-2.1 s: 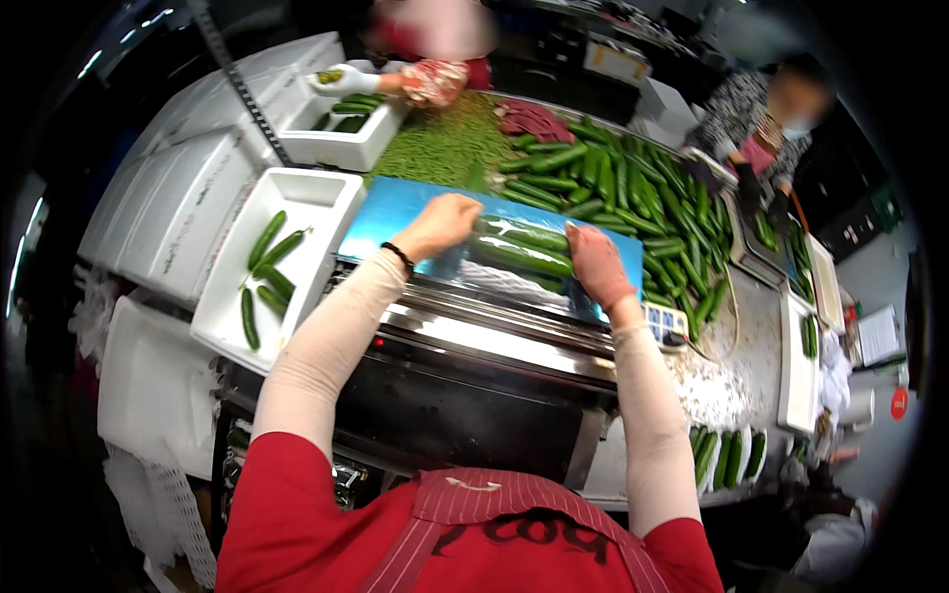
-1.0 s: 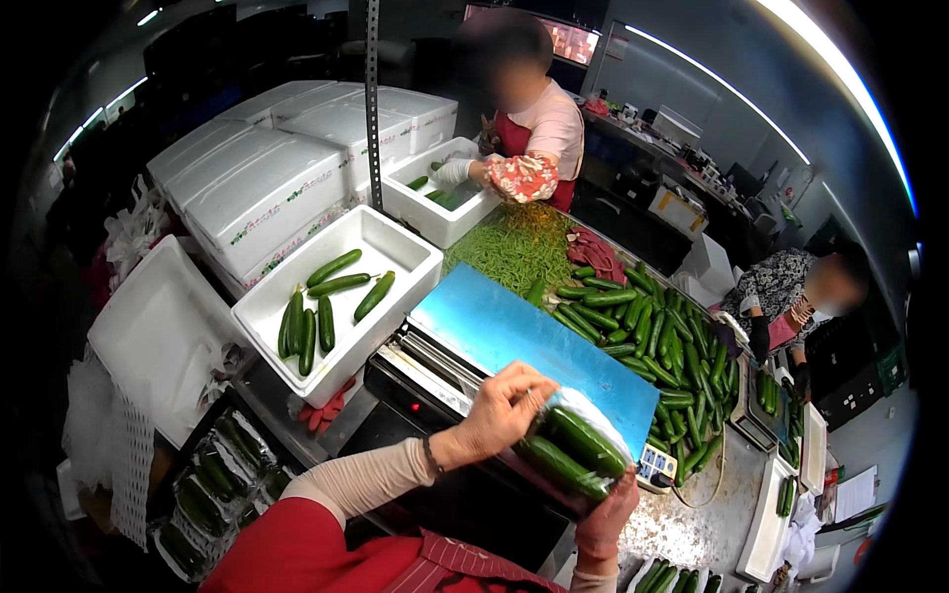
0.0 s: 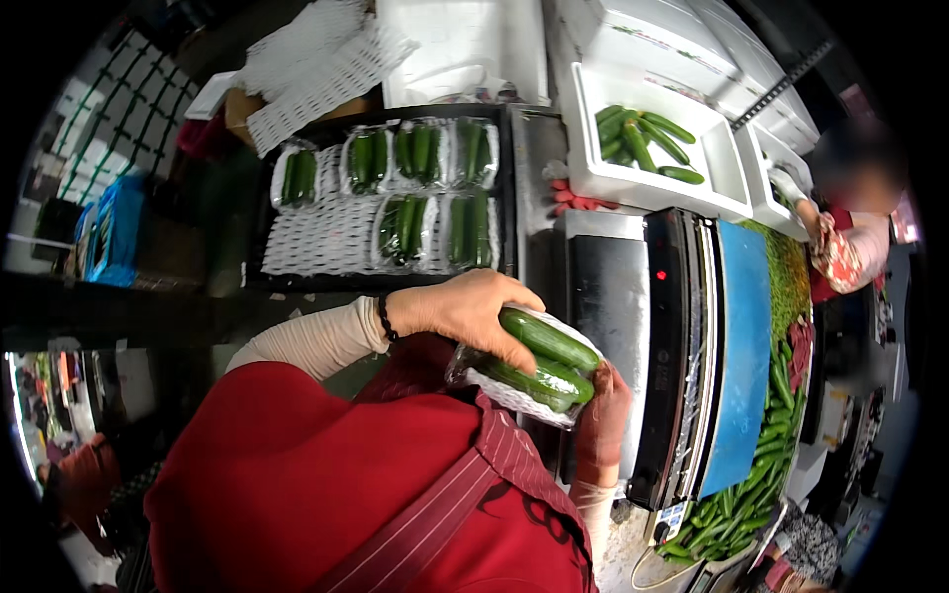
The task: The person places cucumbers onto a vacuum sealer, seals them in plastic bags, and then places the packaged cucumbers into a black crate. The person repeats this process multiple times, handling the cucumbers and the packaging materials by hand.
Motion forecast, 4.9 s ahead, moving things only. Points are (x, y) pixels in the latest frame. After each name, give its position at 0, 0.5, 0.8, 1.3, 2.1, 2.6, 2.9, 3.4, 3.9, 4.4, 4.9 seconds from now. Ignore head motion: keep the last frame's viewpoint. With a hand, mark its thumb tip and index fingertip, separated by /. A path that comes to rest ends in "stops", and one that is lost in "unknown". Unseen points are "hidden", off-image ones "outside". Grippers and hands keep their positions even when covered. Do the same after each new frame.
tray pack of cucumbers: (531, 363) (445, 310) (348, 230) (351, 238) (341, 230) (346, 240) (354, 238) (362, 237) (355, 229) hidden hidden
tray pack of cucumbers: outside outside outside outside outside outside outside outside outside outside (586, 561)
wrapped pack of cucumbers: (403, 231) (403, 231) (403, 231) (403, 231) (407, 223) (423, 239) (422, 234) (427, 233) (415, 223) (415, 223) hidden
left hand: (530, 362)/(536, 316) (457, 318)/(488, 268) (367, 208)/(360, 196) (368, 224)/(339, 205) (351, 211)/(356, 212) (357, 223)/(352, 217) (371, 223)/(352, 207) (379, 225)/(355, 203) (379, 230)/(347, 215) (366, 165)/(348, 154) (637, 528)/(642, 531)
right hand: (604, 361)/(584, 357) (547, 287)/(533, 285) (501, 285)/(491, 285) (484, 261)/(476, 265) (382, 252)/(381, 245) (376, 258)/(375, 253) (385, 259)/(388, 259) (395, 270)/(390, 257) (382, 270)/(388, 262) (583, 566)/(586, 568) (561, 567)/(564, 569)

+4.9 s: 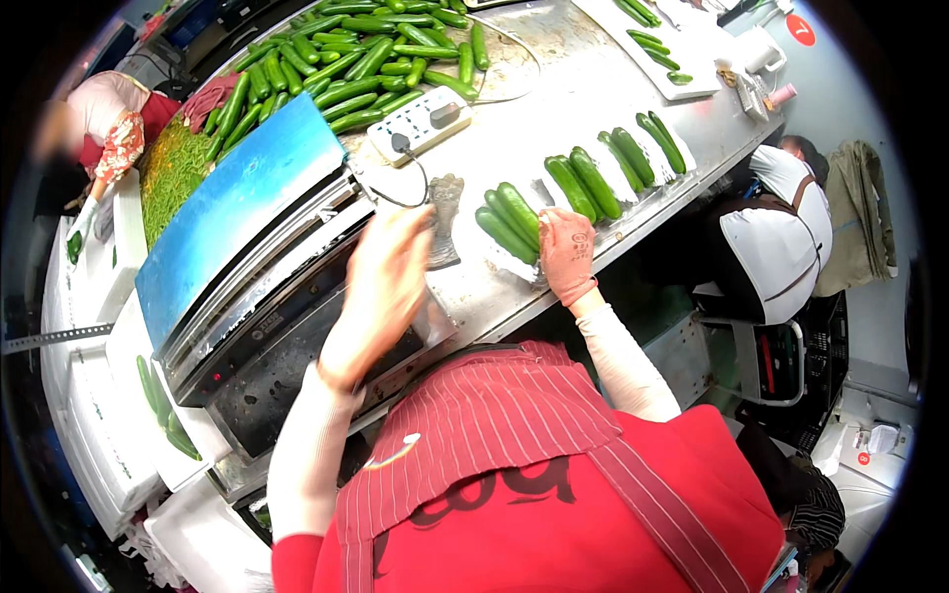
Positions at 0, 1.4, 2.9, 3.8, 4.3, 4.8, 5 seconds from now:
tray pack of cucumbers: (512, 225) (235, 204) (222, 223) (222, 223) (224, 229) (219, 244) (245, 279)
left hand: (413, 236)/(416, 216) (197, 253)/(199, 223) (190, 360)/(180, 351) (155, 213)/(155, 206) (184, 234)/(195, 235) (178, 243)/(191, 242) (189, 262)/(203, 259)
right hand: (548, 222)/(551, 213) (283, 156)/(287, 163) (361, 191)/(322, 190) (219, 133)/(222, 131) (252, 165)/(271, 179) (252, 175)/(264, 201) (291, 199)/(303, 210)

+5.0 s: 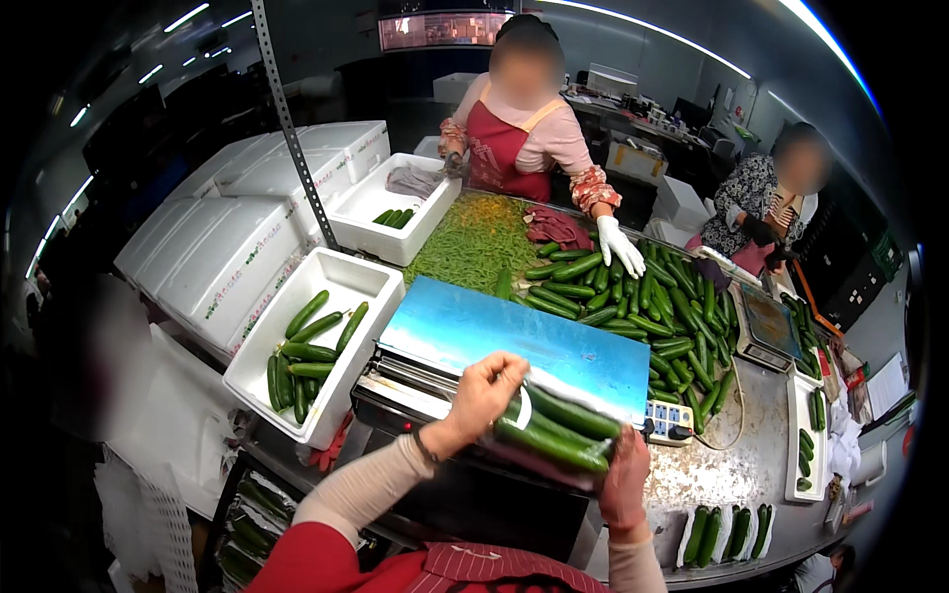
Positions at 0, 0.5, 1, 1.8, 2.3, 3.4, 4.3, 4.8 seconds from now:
tray pack of cucumbers: (555, 433) (483, 499) (460, 557) outside (413, 582) outside (243, 591) (245, 590)
left hand: (526, 366)/(528, 374) (435, 465)/(437, 465) (475, 566)/(472, 530) outside/(498, 571) (417, 578)/(400, 544) outside outside outside
right hand: (628, 429)/(607, 429) (538, 484)/(528, 489) (493, 513)/(487, 518) (509, 569)/(504, 540) outside/(447, 564) outside outside/(242, 572) outside/(246, 570)

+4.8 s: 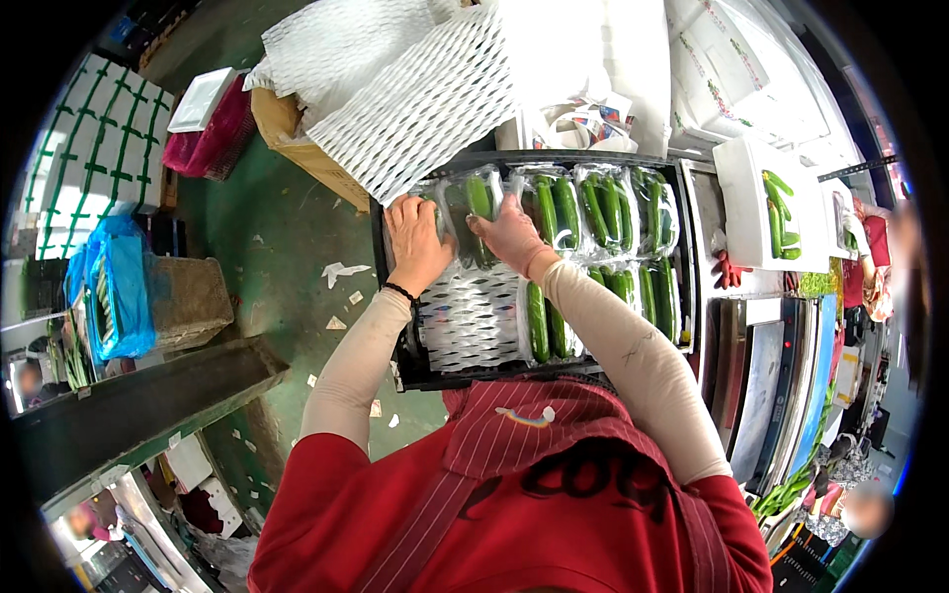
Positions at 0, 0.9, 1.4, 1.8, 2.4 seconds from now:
wrapped pack of short cucumbers: (423, 215) (427, 220) (417, 214) (436, 231) hidden
left hand: (445, 235)/(435, 207) (452, 229)/(434, 192) (449, 263)/(458, 214) (464, 260)/(462, 205) (748, 436)/(781, 419)
right hand: (474, 223)/(501, 204) (476, 248)/(473, 208) (461, 303)/(466, 256) (645, 352)/(680, 327) (685, 558)/(683, 567)

